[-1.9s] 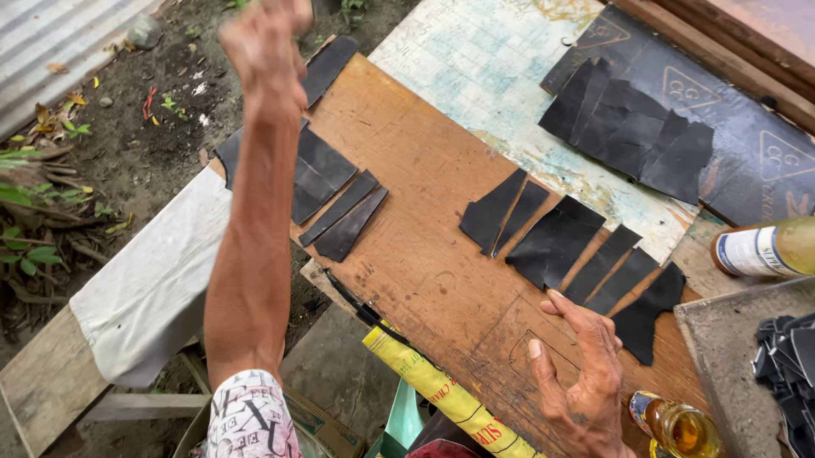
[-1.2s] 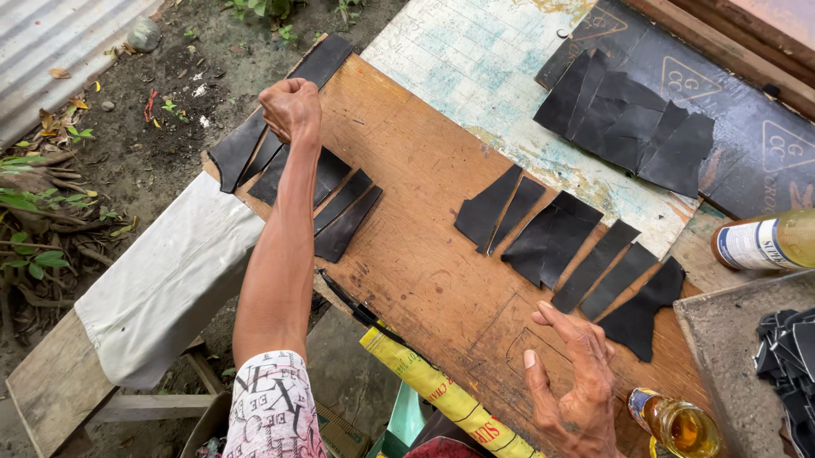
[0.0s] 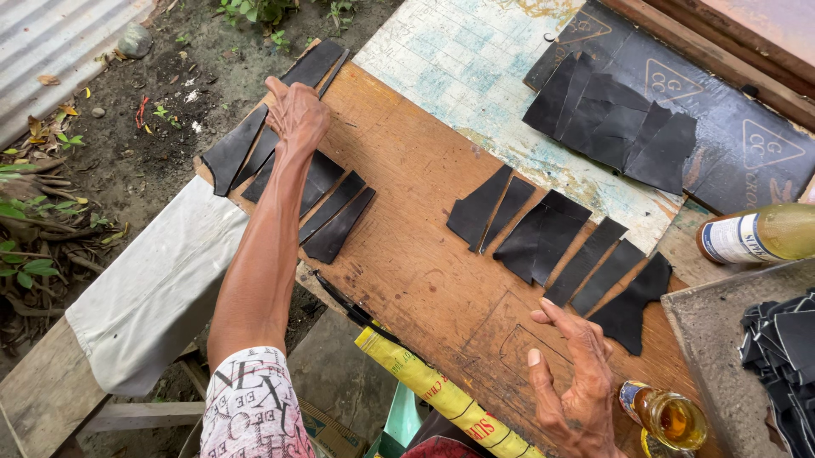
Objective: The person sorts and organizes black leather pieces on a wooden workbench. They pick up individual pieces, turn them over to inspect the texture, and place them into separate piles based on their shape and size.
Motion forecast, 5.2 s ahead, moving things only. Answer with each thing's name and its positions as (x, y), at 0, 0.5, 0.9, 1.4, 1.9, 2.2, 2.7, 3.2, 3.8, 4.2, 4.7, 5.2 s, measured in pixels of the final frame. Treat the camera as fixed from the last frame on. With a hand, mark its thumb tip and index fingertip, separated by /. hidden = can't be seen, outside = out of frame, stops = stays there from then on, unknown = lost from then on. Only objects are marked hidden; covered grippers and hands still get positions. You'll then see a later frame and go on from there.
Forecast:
long tapered black leather piece: hidden hidden outside outside outside outside (695, 447) (680, 444) outside outside outside (733, 454)
left hand: (310, 108)/(309, 113) (337, 89)/(345, 75) (798, 343)/(814, 335) outside outside outside (653, 436)/(665, 365) (643, 448)/(656, 373) outside/(696, 390) outside/(694, 392) outside/(694, 388) outside/(694, 359)
right hand: (539, 356)/(547, 305) (578, 377)/(592, 332) outside outside outside outside outside/(675, 422) outside/(687, 432) outside/(770, 430) outside/(753, 420) outside/(758, 422) outside/(728, 447)

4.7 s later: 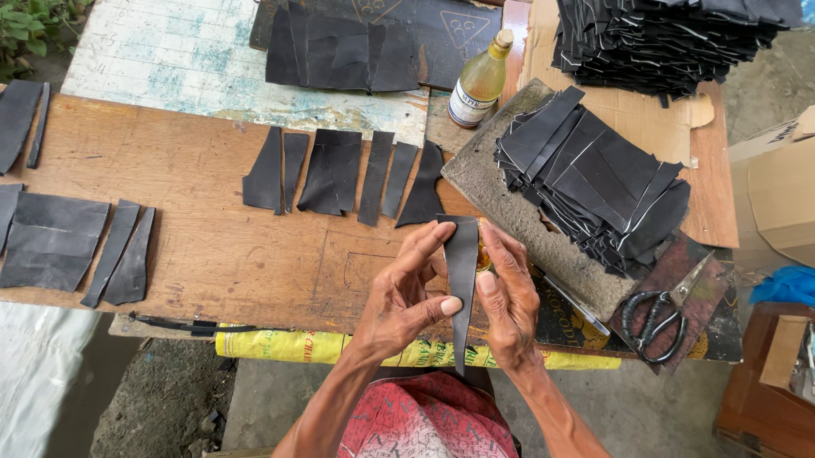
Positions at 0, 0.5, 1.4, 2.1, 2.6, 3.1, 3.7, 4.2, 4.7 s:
long tapered black leather piece: (461, 275) (450, 255) (448, 236) (437, 221) (431, 221) (463, 258) (417, 261) (374, 296) (432, 269)
left hand: (459, 309)/(449, 229) (454, 287)/(433, 207) (461, 280)/(435, 201) (460, 279)/(420, 183) (454, 273)/(411, 182) (458, 317)/(453, 218) (417, 251)/(411, 226) (347, 296)/(361, 265) (422, 294)/(419, 244)
right hand: (488, 277)/(487, 227) (482, 305)/(468, 255) (484, 303)/(477, 248) (462, 314)/(465, 263) (461, 313)/(466, 273) (486, 293)/(477, 233) (505, 280)/(481, 268) stops

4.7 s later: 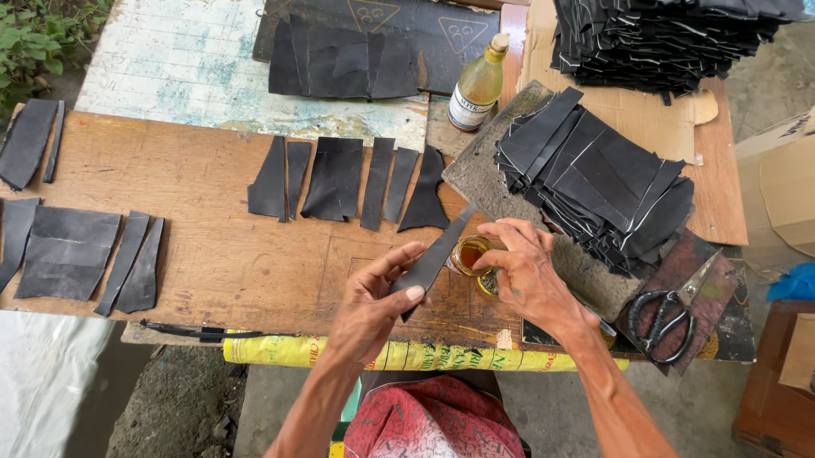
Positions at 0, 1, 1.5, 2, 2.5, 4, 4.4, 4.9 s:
long tapered black leather piece: (429, 266) (466, 288) (468, 289) (471, 288) (461, 267) (437, 230) (452, 256) (473, 297)
left hand: (421, 292)/(418, 243) (465, 306)/(464, 245) (465, 309)/(468, 245) (470, 308)/(475, 244) (462, 295)/(459, 221) (450, 269)/(422, 182) (457, 293)/(443, 199) (471, 336)/(479, 241)
right hand: (506, 277)/(478, 268) (478, 265)/(495, 223) (488, 266)/(488, 226) (489, 268)/(493, 221) (492, 299)/(476, 250) (472, 321)/(467, 274) (485, 300)/(468, 251) (511, 277)/(499, 218)

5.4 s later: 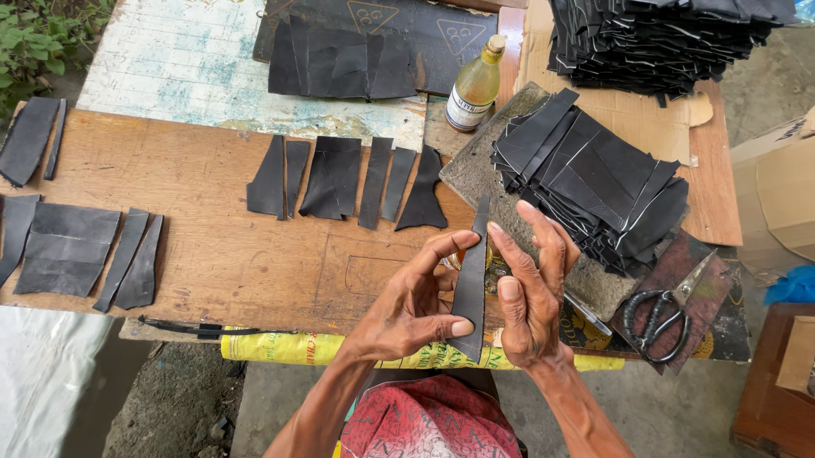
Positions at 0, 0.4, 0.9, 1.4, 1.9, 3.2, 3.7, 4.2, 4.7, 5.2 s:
long tapered black leather piece: (470, 290) (475, 294) (471, 289) (464, 280) (421, 235) (70, 137) (69, 134) (80, 136) stops
left hand: (473, 331)/(475, 235) (473, 338)/(480, 239) (471, 329)/(474, 232) (465, 319)/(465, 225) (439, 256)/(407, 200) (77, 180)/(57, 176) (74, 180)/(82, 178) (86, 172)/(86, 181) (80, 121)/(91, 119) (567, 196)/(569, 163)
right hand: (511, 279)/(494, 228) (510, 273)/(498, 218) (505, 290)/(493, 239) (494, 298)/(481, 239) (454, 278)/(496, 220) (377, 302)/(385, 251) (383, 297)/(390, 249) (386, 297)/(393, 249) (433, 287)/(434, 254) (671, 245)/(730, 217)

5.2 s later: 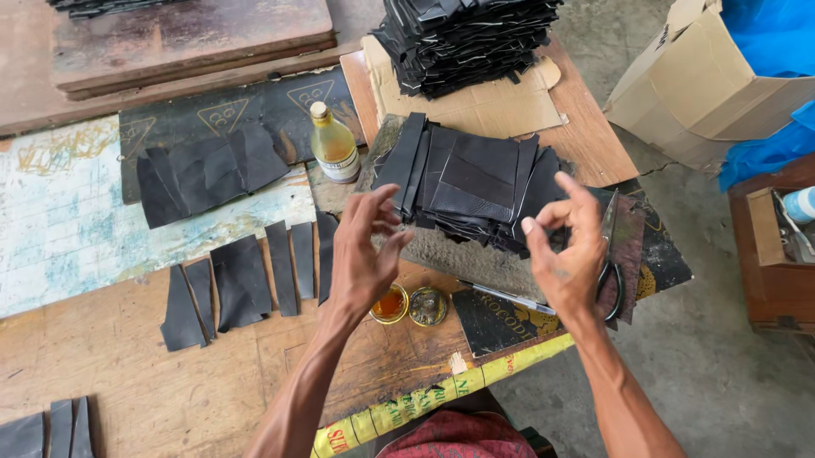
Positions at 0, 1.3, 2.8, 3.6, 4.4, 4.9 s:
wide black leather panel with textured band: (471, 176) (433, 139) (318, 337) (336, 349) (329, 342) (309, 331)
left hand: (407, 228)/(393, 198) (396, 129)/(358, 93) (325, 379)/(292, 329) (330, 400)/(308, 335) (326, 393)/(300, 332) (314, 378)/(278, 325)
right hand: (530, 221)/(559, 178) (523, 196)/(546, 150) (399, 310)/(371, 312) (336, 336)/(319, 289) (329, 353)/(306, 303) (331, 385)/(310, 332)

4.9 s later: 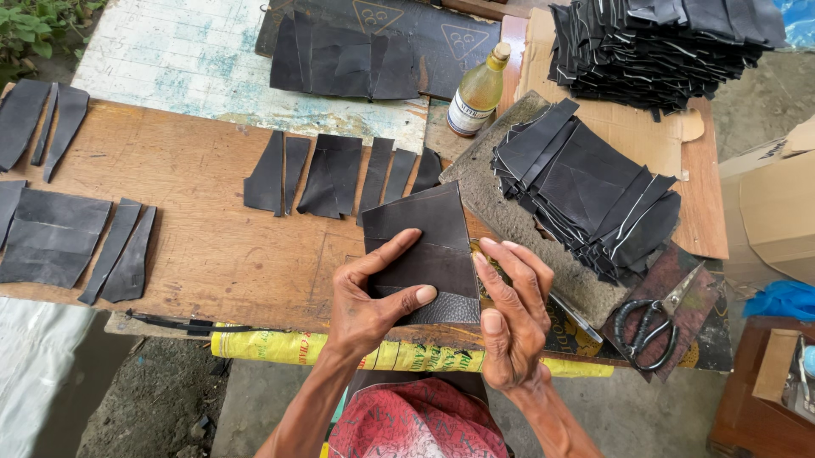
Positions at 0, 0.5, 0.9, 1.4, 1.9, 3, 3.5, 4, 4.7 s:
wide black leather panel with textured band: (423, 256) (428, 256) (422, 244) (413, 236) (399, 229) (405, 269) (371, 285) (392, 256) (441, 259)
left hand: (436, 297)/(417, 235) (441, 295)/(421, 234) (435, 284)/(412, 223) (430, 275)/(406, 216) (419, 266)/(391, 208) (400, 278)/(405, 245) (356, 281)/(353, 239) (380, 279)/(371, 257) (441, 289)/(427, 267)
right hand: (496, 307)/(479, 254) (490, 305)/(487, 252) (516, 306)/(509, 261) (487, 312)/(480, 260) (479, 312)/(473, 265) (512, 259)/(494, 236) (501, 288)/(476, 275) (503, 283)/(478, 274) (501, 261)/(526, 221)

